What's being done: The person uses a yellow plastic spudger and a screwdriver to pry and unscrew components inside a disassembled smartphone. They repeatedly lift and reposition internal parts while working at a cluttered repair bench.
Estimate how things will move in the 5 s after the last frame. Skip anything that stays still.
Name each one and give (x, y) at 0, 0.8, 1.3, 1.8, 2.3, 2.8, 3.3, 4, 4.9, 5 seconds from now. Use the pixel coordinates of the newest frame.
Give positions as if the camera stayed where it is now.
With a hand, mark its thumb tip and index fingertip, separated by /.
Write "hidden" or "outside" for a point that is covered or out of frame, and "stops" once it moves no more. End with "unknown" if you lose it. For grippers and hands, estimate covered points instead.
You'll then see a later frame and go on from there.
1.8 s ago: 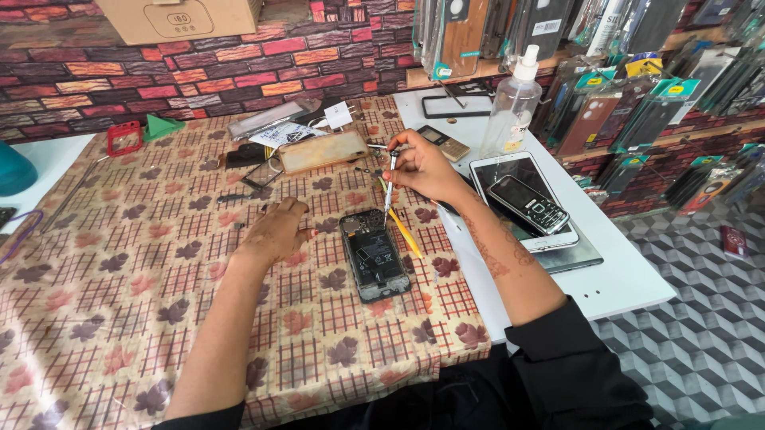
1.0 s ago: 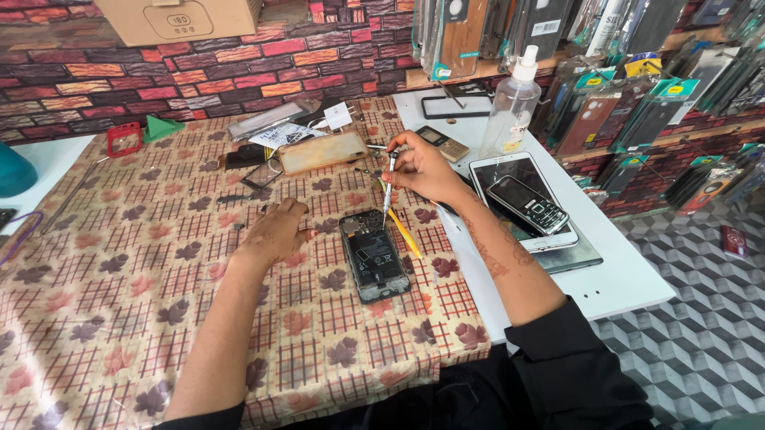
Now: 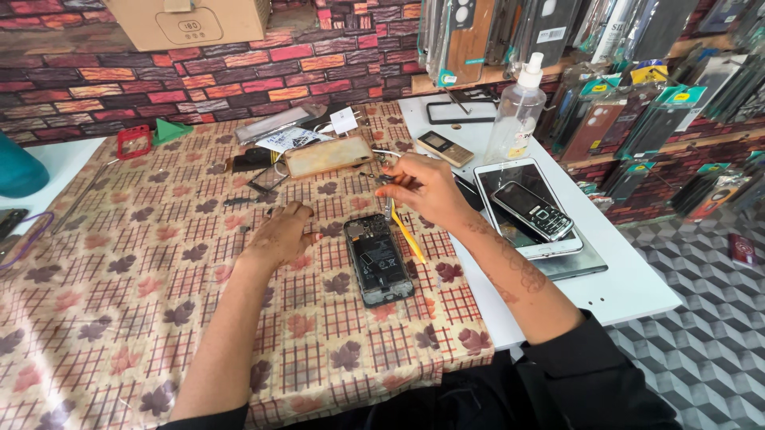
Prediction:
right hand: (382, 191)/(390, 177) (380, 211)/(387, 168) (381, 208)/(379, 165) (379, 207)/(382, 169) (377, 201)/(378, 165) (378, 207)/(381, 170) (372, 209)/(378, 169) (372, 213)/(382, 171) (378, 198)/(383, 166) (380, 200)/(382, 171)

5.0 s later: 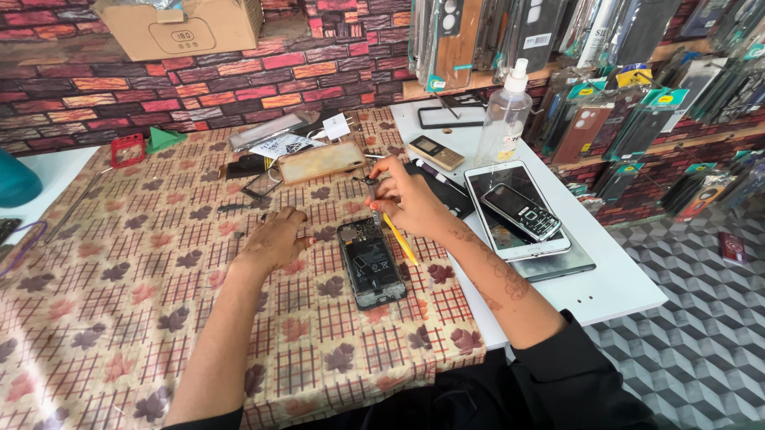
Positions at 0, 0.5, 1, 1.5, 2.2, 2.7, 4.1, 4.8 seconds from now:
silver precision screwdriver: (373, 202) (378, 200) (380, 204) (389, 197) (424, 227) (440, 243) stops
black flex ribbon cable: (367, 275) (367, 275) (367, 275) (367, 275) (367, 275) (367, 275) (345, 304) (347, 302)
left hand: (313, 241)/(304, 217) (313, 241)/(305, 216) (313, 241)/(304, 217) (333, 240)/(335, 225) (342, 245)/(345, 233) (355, 269)/(352, 241) (320, 302)/(334, 297) (321, 298)/(332, 293)
right hand: (372, 204)/(374, 175) (377, 193)/(385, 178) (380, 194)/(392, 186) (384, 181)/(401, 167) (404, 218)/(412, 205) (403, 228)/(409, 220) (416, 213)/(410, 204) (409, 225)/(401, 218)

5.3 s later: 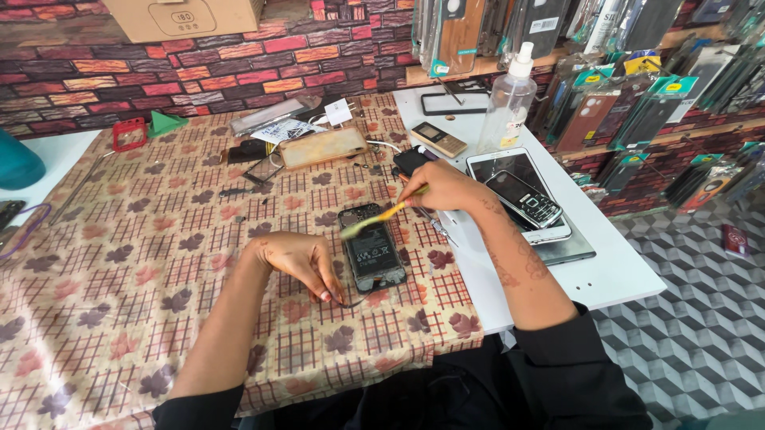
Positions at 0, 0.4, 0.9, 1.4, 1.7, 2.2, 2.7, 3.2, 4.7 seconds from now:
yellow toothbrush-like tool: (385, 215) (394, 243) (384, 242) (416, 232) (384, 241) (419, 229) (415, 204) (417, 204) (416, 236)
black flex ribbon cable: (350, 303) (353, 303) (356, 302) (354, 299) (350, 298) (360, 250) (360, 254) stops
left hand: (323, 296)/(336, 295) (323, 298)/(335, 296) (323, 301)/(335, 299) (321, 299)/(333, 296) (324, 292)/(335, 290) (341, 227)/(349, 223) (342, 229)/(350, 224) (343, 228)/(351, 225) (350, 234)/(346, 229)
right hand: (409, 208)/(401, 199) (417, 228)/(406, 224) (405, 228)/(392, 221) (436, 213)/(422, 210) (403, 225)/(392, 221) (442, 212)/(429, 208) (440, 193)/(430, 185) (440, 192)/(431, 185) (434, 221)/(421, 218)

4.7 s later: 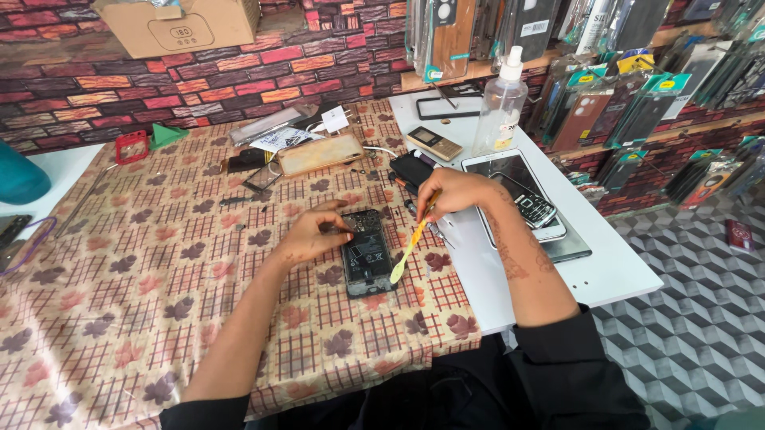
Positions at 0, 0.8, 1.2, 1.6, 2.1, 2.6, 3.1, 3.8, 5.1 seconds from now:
yellow toothbrush-like tool: (414, 239) (394, 248) (402, 238) (412, 227) (402, 235) (387, 248) (384, 246) (380, 244) (369, 246)
right hand: (432, 224)/(419, 220) (407, 231)/(394, 228) (423, 215)/(408, 215) (430, 210)/(419, 206) (419, 218)/(407, 213) (406, 229)/(394, 227) (401, 229)/(389, 228) (398, 225)/(383, 223) (389, 229)/(376, 223)

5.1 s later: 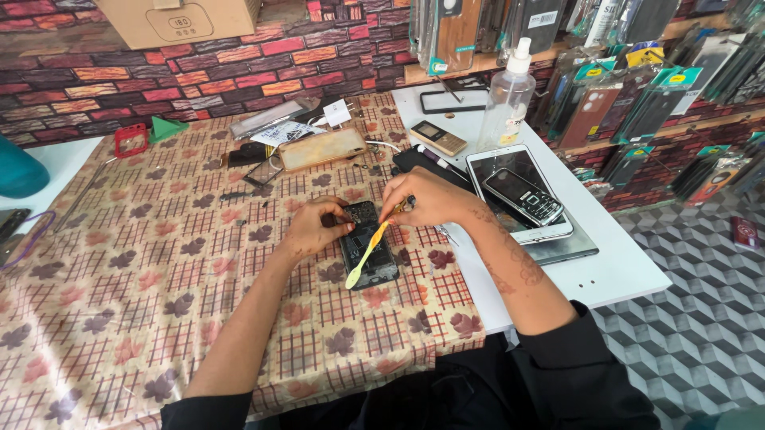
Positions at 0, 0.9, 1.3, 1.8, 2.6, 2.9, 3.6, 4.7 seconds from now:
silver precision screwdriver: (443, 231) (443, 231) (443, 231) (443, 231) (443, 231) (438, 224) (392, 171) (378, 180)
yellow toothbrush-like tool: (374, 242) (398, 232) (386, 237) (386, 243) (397, 210) (397, 217) (397, 217) hidden
right hand: (394, 226)/(381, 220) (413, 212)/(403, 208) (403, 220)/(393, 217) (406, 226)/(396, 223) (399, 223)/(408, 208) (423, 222)/(426, 198) (395, 170)/(400, 144) (381, 177)/(385, 158)

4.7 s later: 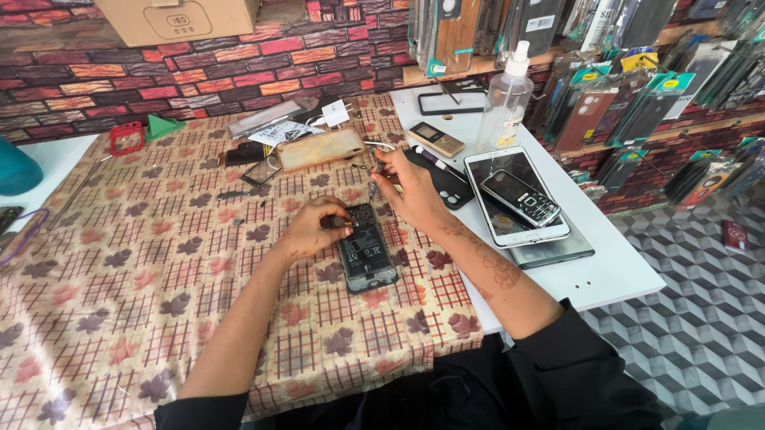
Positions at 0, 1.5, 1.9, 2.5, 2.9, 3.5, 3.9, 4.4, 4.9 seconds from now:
right hand: (377, 178)/(381, 158) (359, 174)/(358, 147) (369, 169)/(373, 148) (360, 182)/(358, 151) (363, 186)/(361, 151) (370, 183)/(363, 142) (367, 179)/(360, 142) (367, 181)/(361, 145) (362, 186)/(362, 151)

